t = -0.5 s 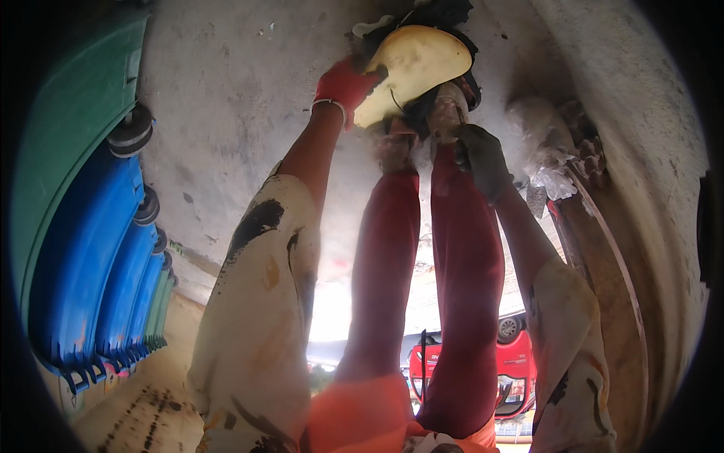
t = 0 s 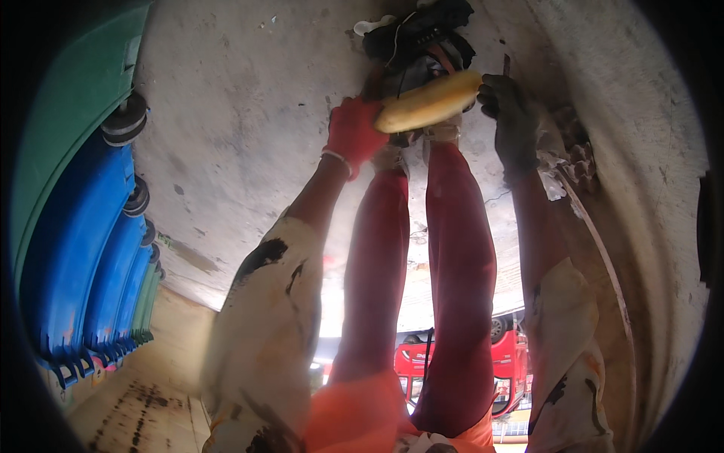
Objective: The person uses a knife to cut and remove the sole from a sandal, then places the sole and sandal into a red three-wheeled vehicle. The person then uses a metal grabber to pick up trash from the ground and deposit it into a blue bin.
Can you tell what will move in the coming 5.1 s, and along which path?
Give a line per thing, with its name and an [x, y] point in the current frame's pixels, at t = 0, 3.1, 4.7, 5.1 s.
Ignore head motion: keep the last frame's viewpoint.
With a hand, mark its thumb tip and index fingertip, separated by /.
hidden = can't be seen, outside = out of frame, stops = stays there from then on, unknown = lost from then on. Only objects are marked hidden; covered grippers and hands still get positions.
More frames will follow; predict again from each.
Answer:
black plastic sole piece with white bits: [416, 27] [416, 27] [164, 439] [185, 442]
small knife: [506, 68] [460, 163] hidden hidden
left hand: [386, 132]/[383, 113] [389, 36]/outside [171, 420]/[166, 424] [191, 424]/[192, 433]
right hand: [497, 91]/[485, 82] [451, 183]/[449, 172] unknown

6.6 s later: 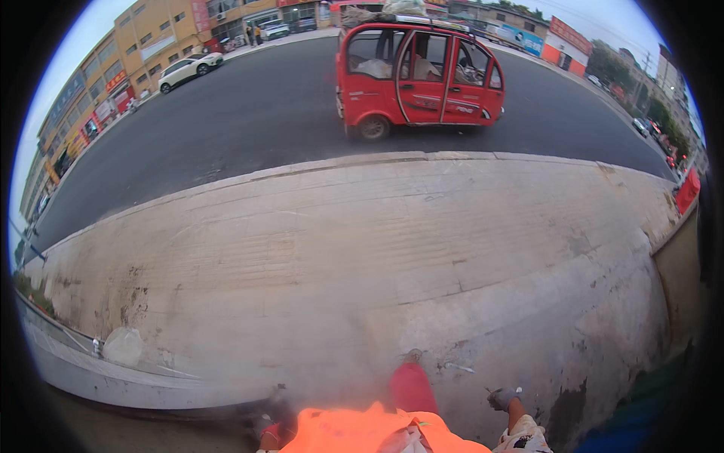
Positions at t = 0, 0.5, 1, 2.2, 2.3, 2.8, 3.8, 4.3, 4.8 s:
black plastic sole piece with white bits: [275, 408] [308, 378] [323, 266] [415, 77] [417, 75] [430, 56] [417, 56] [412, 71] hidden
small knife: hidden [480, 268] hidden [483, 148] [483, 147] [491, 146] [505, 144] [504, 132] [497, 129]
left hand: [294, 380]/[300, 382] [311, 343]/[316, 351] [340, 251]/[337, 263] [414, 77]/[415, 81] [415, 74]/[416, 77] [428, 53]/[430, 56] [420, 56]/[421, 54] [412, 64]/[411, 64] [424, 60]/[424, 62]
right hand: [490, 397]/[491, 399] [481, 274]/[482, 277] [491, 237]/[492, 238] [483, 151]/[484, 151] [483, 149]/[484, 150] [499, 143]/[499, 144] [505, 145]/[505, 144] [504, 132]/[504, 132] [498, 129]/[498, 130]

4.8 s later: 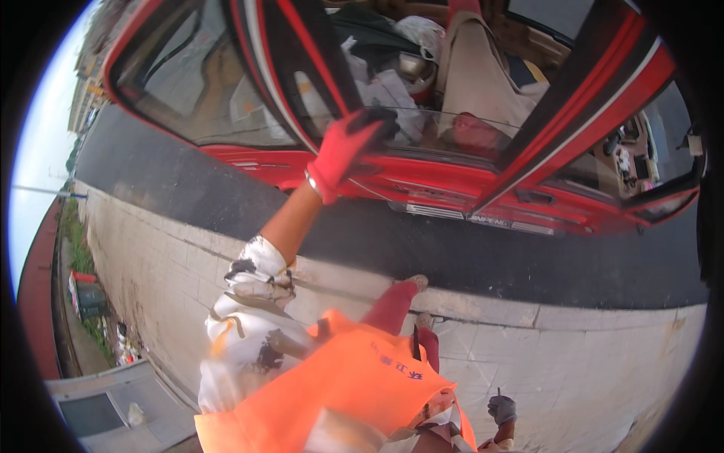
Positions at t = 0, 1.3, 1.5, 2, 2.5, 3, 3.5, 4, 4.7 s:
small knife: [499, 393] [269, 298] [234, 303] [180, 308] [144, 388] [138, 400] [144, 409] [146, 420] [160, 436]
left hand: [380, 122]/[389, 116] [327, 451]/[333, 446] [315, 448]/[320, 443] [260, 436]/[263, 432] [201, 429]/[205, 427] [141, 402]/[143, 401] [145, 409]/[146, 408] [148, 421]/[148, 419] [158, 432]/[159, 431]
right hand: [495, 400]/[494, 400] [271, 301]/[274, 300] [255, 286]/[258, 286] [182, 308]/[184, 307] [144, 387]/[147, 388] [142, 398]/[140, 401] [147, 407]/[145, 411] [145, 415]/[147, 417] [163, 441]/[165, 438]

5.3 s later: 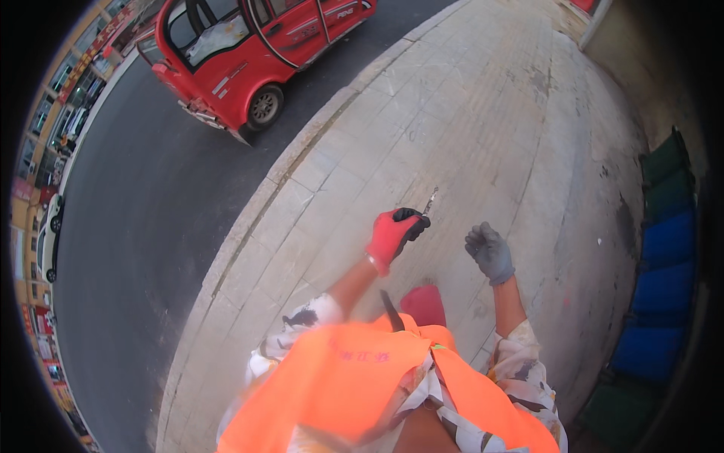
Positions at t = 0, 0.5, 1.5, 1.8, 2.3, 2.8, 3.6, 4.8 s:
small knife: [430, 203] [404, 91] outside outside outside outside hidden hidden
left hand: [420, 217]/[425, 222] [399, 95]/[396, 102] outside outside outside outside outside outside
right hand: [487, 228]/[476, 229] [419, 81]/[414, 87] [446, 15]/[443, 20] outside outside outside outside outside

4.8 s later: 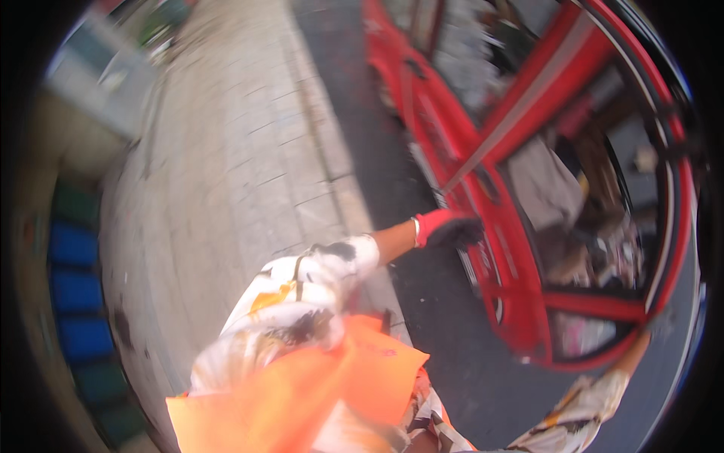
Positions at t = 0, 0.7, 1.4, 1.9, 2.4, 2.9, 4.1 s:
long metal tongs: [241, 218] [241, 218] [241, 218] [250, 217] [252, 220] [233, 216] [105, 206]
left hand: [471, 217]/[481, 227] [188, 284]/[194, 284] [235, 300]/[241, 301] [257, 314]/[262, 315] [229, 278]/[233, 280] [215, 267]/[218, 269] [108, 206]/[109, 204]
right hand: [671, 308]/[673, 309] [328, 160]/[332, 163] [252, 204]/[257, 202] [255, 218]/[260, 215] [256, 222]/[262, 218] [239, 224]/[242, 222] [105, 199]/[106, 199]

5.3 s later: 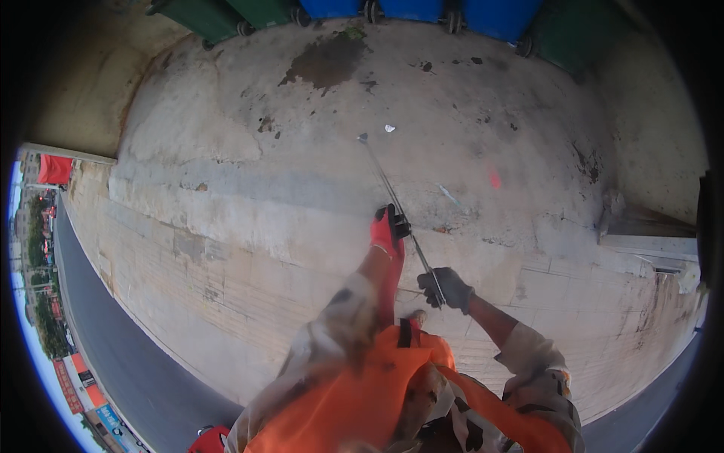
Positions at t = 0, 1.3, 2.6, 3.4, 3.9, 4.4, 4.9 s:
long metal tongs: [405, 221] [470, 73] [501, 192] [500, 207] [483, 224] [489, 215] [557, 85]
pink scrap of litter: [496, 180] [496, 180] [496, 180] [484, 188] [455, 193] [463, 196] [550, 60]
thin pale wrapper strip: [449, 196] [449, 196] [449, 196] [449, 196] [449, 196] [462, 197] [546, 60]
small white scrap: [389, 128] [376, 0] hidden hidden hidden hidden hidden
left hand: [385, 203]/[392, 204] [314, 239]/[319, 236] [305, 86]/[310, 95] [323, 77]/[326, 87] [347, 73]/[347, 83] [336, 84]/[341, 94] [318, 82]/[323, 86]
right hand: [422, 276]/[422, 284] [493, 117]/[502, 127] [473, 236]/[467, 253] [484, 258]/[482, 265] [484, 274]/[485, 276] [481, 268]/[480, 272] [551, 141]/[554, 161]

